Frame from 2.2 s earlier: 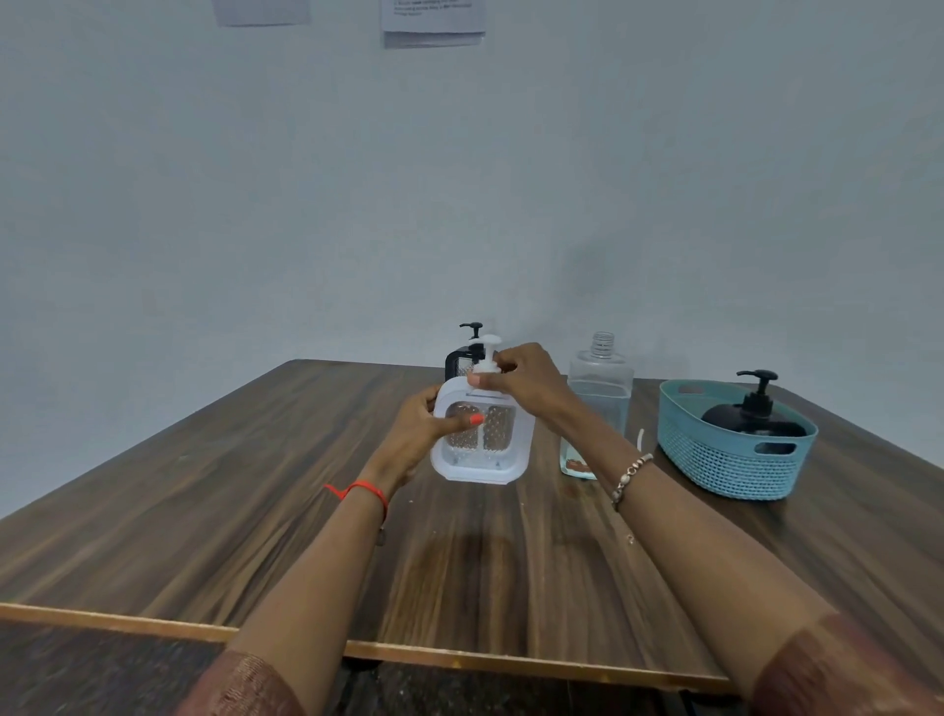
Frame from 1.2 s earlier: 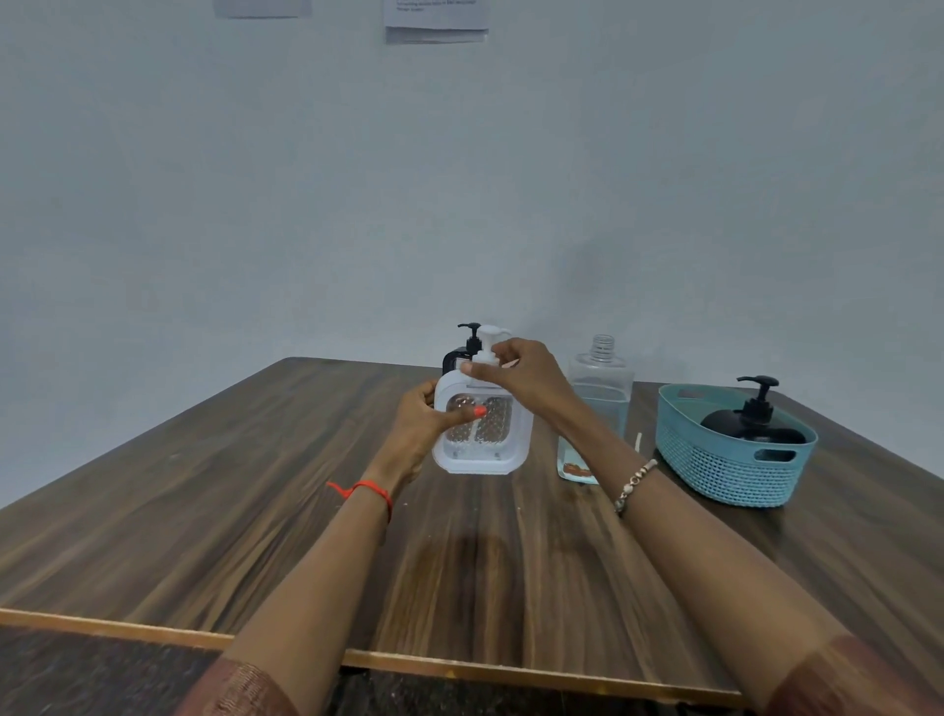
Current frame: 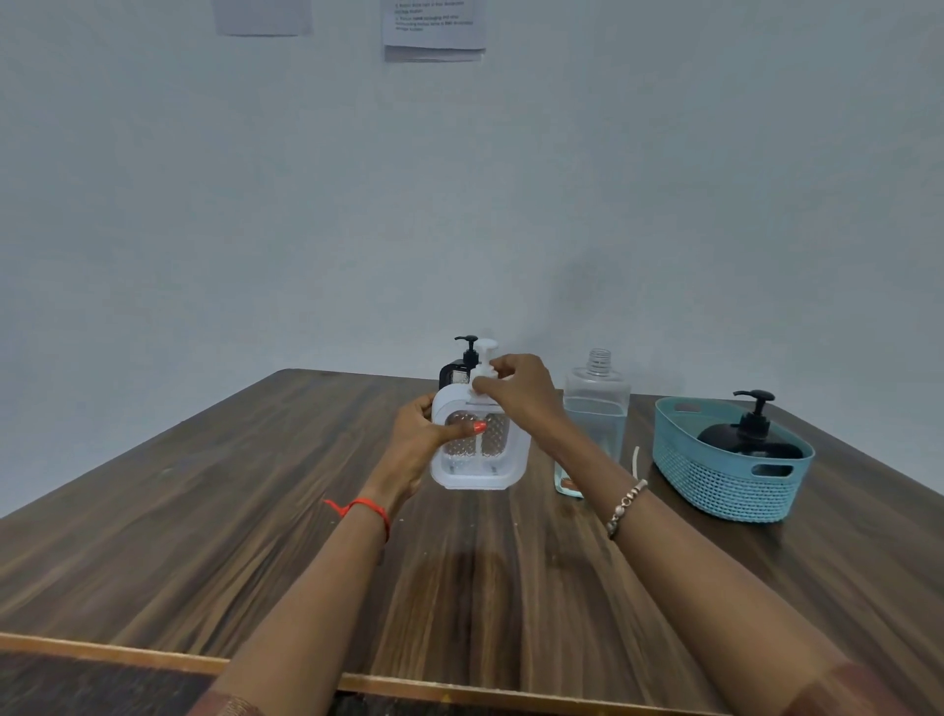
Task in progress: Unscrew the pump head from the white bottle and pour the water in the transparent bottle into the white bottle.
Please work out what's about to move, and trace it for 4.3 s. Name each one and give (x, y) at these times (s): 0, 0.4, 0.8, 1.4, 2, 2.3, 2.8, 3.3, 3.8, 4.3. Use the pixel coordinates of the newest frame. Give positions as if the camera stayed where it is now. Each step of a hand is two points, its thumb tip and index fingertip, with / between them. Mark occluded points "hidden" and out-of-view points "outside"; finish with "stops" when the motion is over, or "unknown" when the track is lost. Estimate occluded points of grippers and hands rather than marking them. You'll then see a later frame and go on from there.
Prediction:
white square bottle: (481, 438) (481, 436) (483, 438) (470, 450) (451, 448) (465, 443) (487, 434) (489, 427) (492, 411) (492, 412)
white pump head: (484, 368) (485, 365) (497, 353) (529, 324) (524, 518) (506, 515) stops
tall transparent bottle: (594, 421) (594, 421) (594, 421) (594, 421) (594, 421) (594, 421) (589, 425) (589, 399) (605, 395) (609, 399)
left hand: (482, 429)/(466, 403) (481, 428)/(466, 402) (481, 431)/(467, 403) (471, 444)/(453, 415) (452, 438)/(433, 416) (466, 432)/(447, 411) (488, 425)/(468, 401) (497, 418)/(470, 395) (507, 407)/(472, 382) (510, 410)/(471, 385)
right hand: (472, 379)/(485, 380) (470, 383)/(485, 365) (472, 362)/(484, 371) (504, 324)/(516, 329) (536, 516)/(506, 506) (599, 422)/(606, 390) (565, 419)/(589, 391) (566, 413)/(586, 364) (582, 399)/(577, 343) (584, 402)/(568, 351)

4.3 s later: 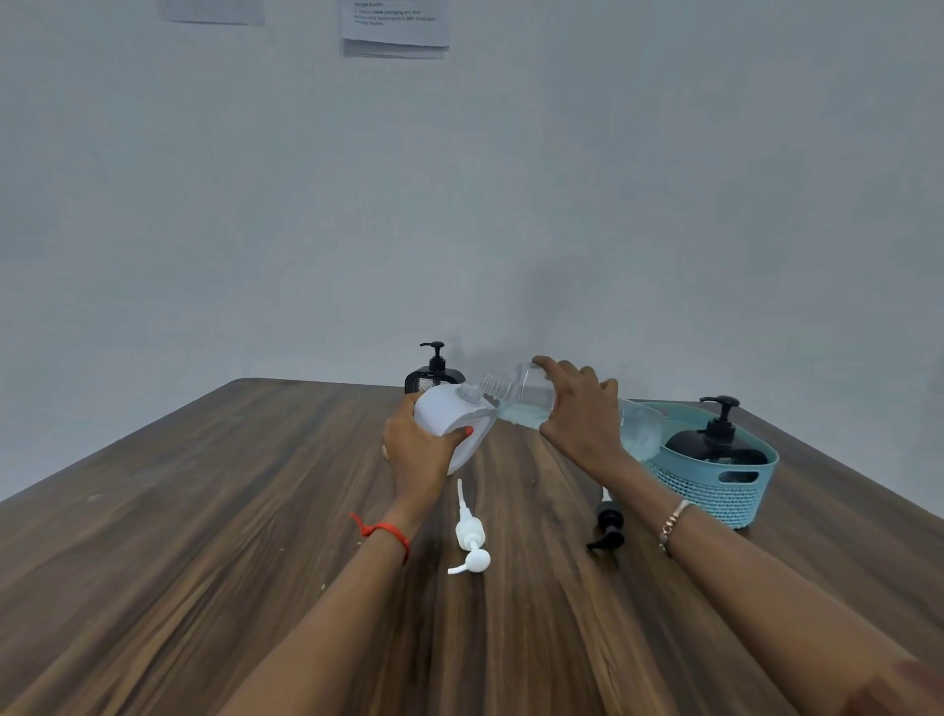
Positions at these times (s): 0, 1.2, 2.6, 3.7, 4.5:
white square bottle: (456, 425) (461, 433) (451, 445) (443, 447) (441, 450)
left hand: (474, 423)/(433, 397) (479, 433)/(441, 408) (468, 442)/(428, 418) (460, 443)/(419, 419) (458, 446)/(416, 426)
right hand: (552, 412)/(535, 359) (556, 411)/(533, 357) (552, 415)/(522, 362) (541, 413)/(514, 363) (542, 414)/(510, 363)

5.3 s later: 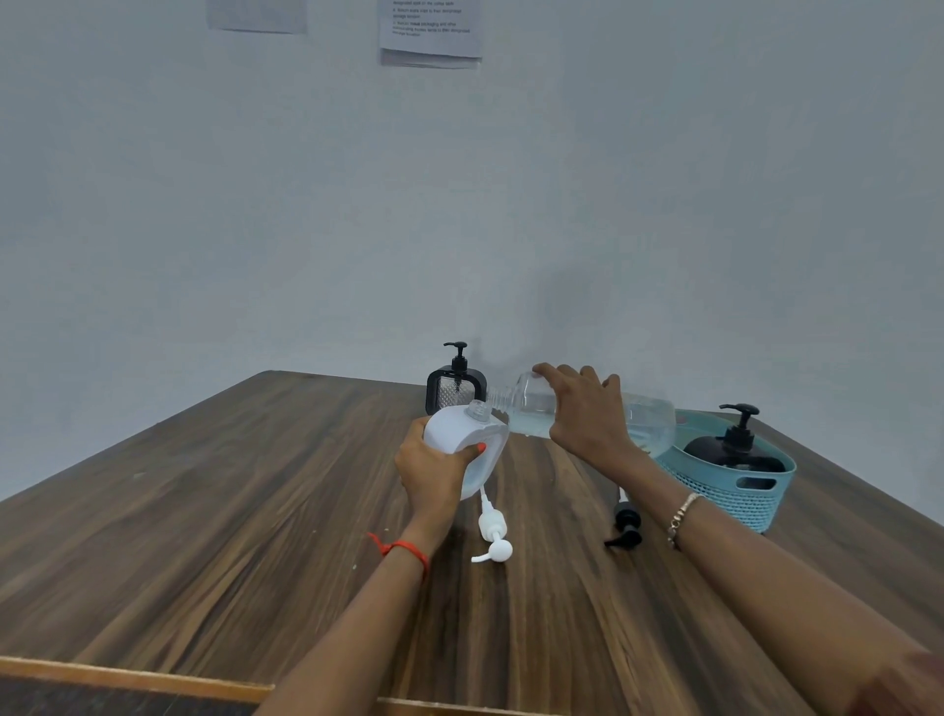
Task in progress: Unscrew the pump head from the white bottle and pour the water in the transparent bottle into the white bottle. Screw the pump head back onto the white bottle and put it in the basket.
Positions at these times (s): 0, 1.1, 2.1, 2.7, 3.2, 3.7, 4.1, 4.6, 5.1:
white square bottle: (466, 446) (456, 447) (463, 441) (440, 438) (480, 440) (494, 439) (504, 447) (503, 453) (511, 453)
white pump head: (493, 527) (493, 527) (493, 527) (513, 434) (535, 289) (497, 362) (513, 374) stops
tall transparent bottle: (587, 413) (567, 423) (586, 459) stops
left hand: (484, 441)/(447, 422) (473, 433)/(433, 416) (467, 427)/(442, 410) (448, 424)/(424, 408) (483, 426)/(460, 405) (496, 428)/(477, 400) (496, 434)/(481, 405) (501, 439)/(484, 409) (509, 441)/(493, 408)
right hand: (566, 413)/(535, 366) (541, 426)/(565, 380) (557, 431)/(552, 405) (508, 455)/(504, 441) (525, 284)/(538, 310) (474, 373)/(501, 381) (499, 365)/(511, 395) (514, 373)/(533, 404) (504, 391)/(510, 386)

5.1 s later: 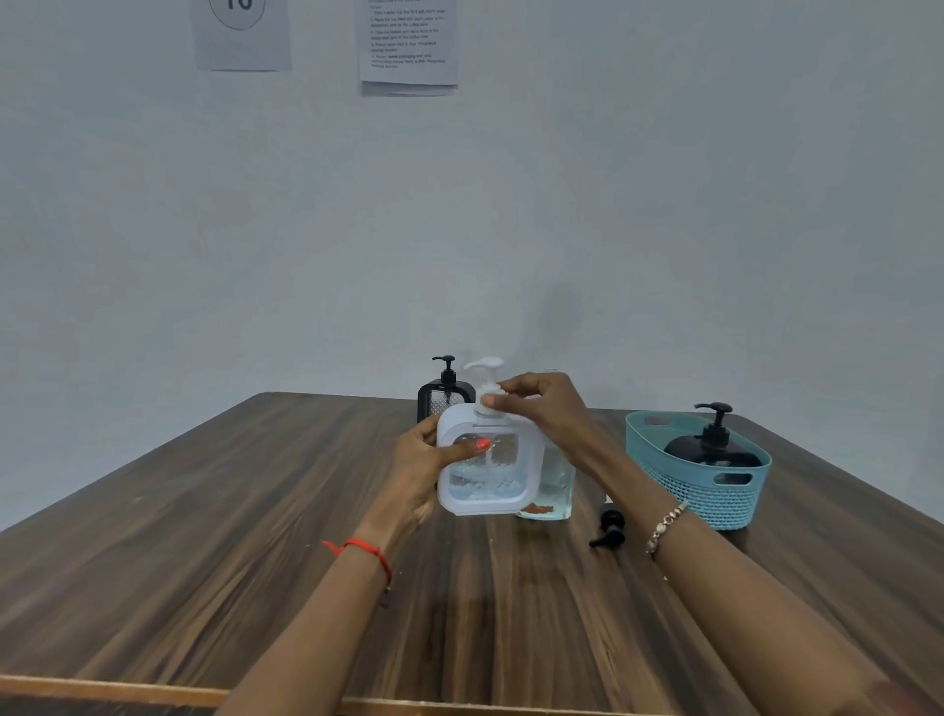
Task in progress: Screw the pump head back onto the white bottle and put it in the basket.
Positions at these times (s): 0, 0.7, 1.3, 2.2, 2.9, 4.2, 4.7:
white square bottle: (490, 459) (493, 462) (502, 468) (518, 474) (558, 480) (685, 397) (677, 432)
white pump head: (488, 390) (492, 390) (508, 394) (519, 402) (566, 405) (688, 412) (688, 412)
left hand: (486, 448)/(472, 417) (489, 449)/(475, 419) (504, 453)/(483, 425) (519, 462)/(498, 433) (569, 463)/(544, 435) (684, 387)/(665, 366) (682, 431)/(673, 420)
right hand: (480, 400)/(486, 395) (478, 405)/(481, 395) (479, 394)/(505, 406) (501, 410)/(505, 402) (542, 409)/(557, 400) (718, 381)/(719, 367) (729, 433)/(726, 437)

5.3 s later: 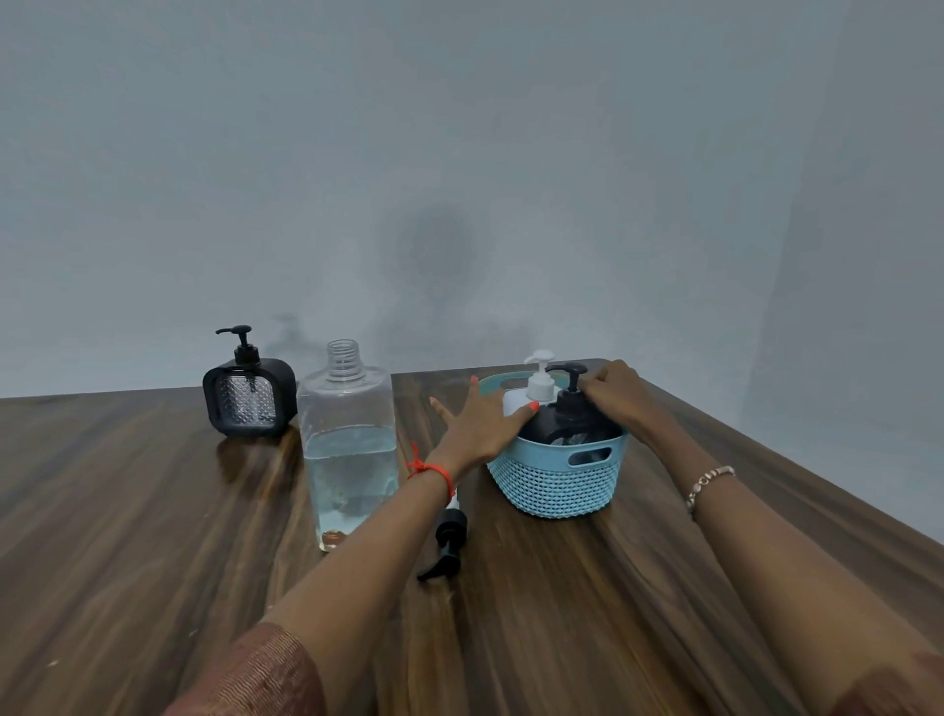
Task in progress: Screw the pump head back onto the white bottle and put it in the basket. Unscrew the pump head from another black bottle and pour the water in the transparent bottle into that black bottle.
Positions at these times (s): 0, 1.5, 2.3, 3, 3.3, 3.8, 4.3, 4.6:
black square bottle: (251, 397) (251, 397) (248, 394) (182, 431) (149, 490) (117, 558) (154, 542) (165, 542)
black pump head: (245, 348) (245, 348) (245, 348) (245, 348) (223, 398) (191, 429) (210, 413) (220, 410)
left hand: (535, 398)/(523, 385) (89, 391)/(100, 397) (242, 390)/(236, 383) (170, 411)/(152, 396) (145, 471)/(131, 446) (83, 547)/(99, 488) (116, 528)/(128, 474) (128, 525)/(137, 473)
right hand: (581, 384)/(596, 393) (137, 391)/(147, 378) (244, 394)/(287, 362) (185, 409)/(203, 391) (94, 423)/(144, 427) (45, 518)/(58, 485) (112, 481)/(129, 441) (81, 480)/(176, 411)

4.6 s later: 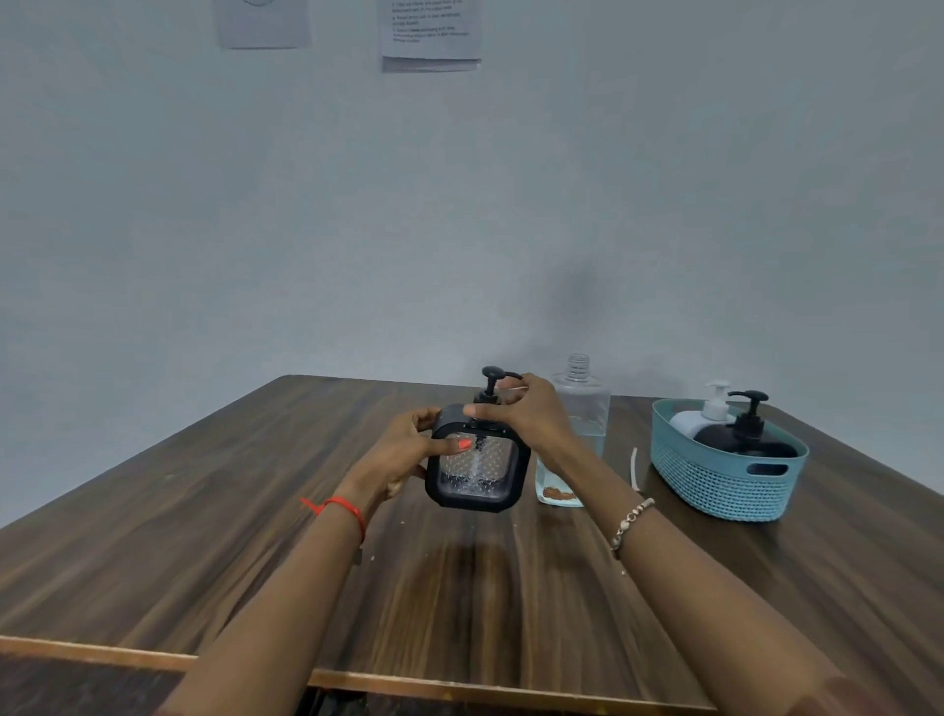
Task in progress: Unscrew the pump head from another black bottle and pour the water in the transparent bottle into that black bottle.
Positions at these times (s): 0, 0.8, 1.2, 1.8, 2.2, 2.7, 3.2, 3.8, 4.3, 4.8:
tall transparent bottle: (577, 428) (577, 428) (577, 428) (577, 428) (577, 428) (577, 428) (572, 433) (614, 399) (615, 391) (615, 389)
black square bottle: (478, 462) (482, 461) (471, 468) (441, 458) (453, 450) (468, 439) (478, 428) (495, 423) stops
black pump head: (488, 393) (491, 391) (507, 362) (530, 406) (528, 549) (520, 539) stops
left hand: (467, 446)/(462, 419) (474, 443)/(461, 418) (466, 454)/(452, 424) (439, 445)/(417, 426) (451, 433)/(426, 420) (467, 419)/(446, 408) (480, 416)/(461, 401) (510, 417)/(480, 399) stops
right hand: (464, 412)/(492, 385) (462, 407)/(485, 409) (492, 356)/(495, 358) (515, 422)/(511, 391) (543, 540)/(496, 521) (568, 425)/(611, 381) (549, 426)/(573, 399) (592, 403)/(582, 349) (597, 396)/(576, 345) (597, 393)/(573, 345)

